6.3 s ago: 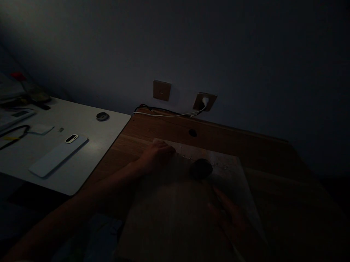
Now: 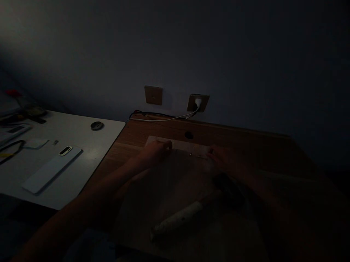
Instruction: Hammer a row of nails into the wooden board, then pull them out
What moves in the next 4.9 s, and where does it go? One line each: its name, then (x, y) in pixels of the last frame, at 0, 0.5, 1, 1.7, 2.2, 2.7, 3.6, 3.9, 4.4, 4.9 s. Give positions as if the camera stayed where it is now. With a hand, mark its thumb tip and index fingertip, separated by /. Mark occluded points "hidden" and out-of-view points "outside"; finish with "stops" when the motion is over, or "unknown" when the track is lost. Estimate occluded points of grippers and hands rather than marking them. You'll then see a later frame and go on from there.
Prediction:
mallet with black head and pale grip: (200, 205) (200, 205) (200, 205) (200, 205) (200, 205) (200, 205) (200, 205) (200, 205) (200, 205) (190, 205)
left hand: (168, 151)/(169, 150) (172, 136)/(171, 144) (178, 151)/(176, 154) (174, 138)/(169, 146) (182, 152)/(182, 149) (187, 140)/(187, 147) (193, 163)/(187, 170) (190, 173)/(192, 176) (142, 177)/(144, 165) (127, 190)/(127, 177)
right hand: (207, 154)/(208, 156) (200, 154)/(206, 158) (208, 144)/(210, 150) (194, 141)/(200, 151) (191, 149)/(192, 153) (199, 146)/(201, 152) (198, 156)/(190, 149) (207, 160)/(200, 154) (260, 199)/(258, 193) (245, 206)/(240, 200)

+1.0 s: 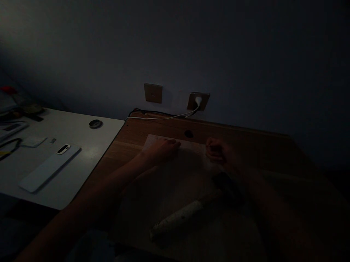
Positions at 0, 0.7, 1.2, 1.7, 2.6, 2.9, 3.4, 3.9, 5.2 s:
mallet with black head and pale grip: (199, 205) (199, 205) (199, 205) (199, 205) (199, 205) (199, 205) (199, 205) (190, 204) (153, 189)
square wooden board: (187, 191) (187, 191) (187, 191) (187, 191) (187, 191) (187, 191) (187, 191) (182, 189) (150, 181)
left hand: (178, 150)/(176, 152) (174, 137)/(169, 144) (182, 151)/(182, 148) (188, 139)/(187, 146) (193, 162)/(187, 169) (190, 172)/(192, 175) (142, 176)/(144, 164) (126, 188)/(127, 176) (103, 175)/(101, 169)
right hand: (208, 143)/(211, 149) (194, 139)/(200, 150) (191, 148)/(193, 152) (199, 145)/(202, 151) (199, 155)/(191, 148) (207, 159)/(201, 153) (260, 198)/(257, 192) (245, 205)/(240, 199) (207, 190)/(206, 187)

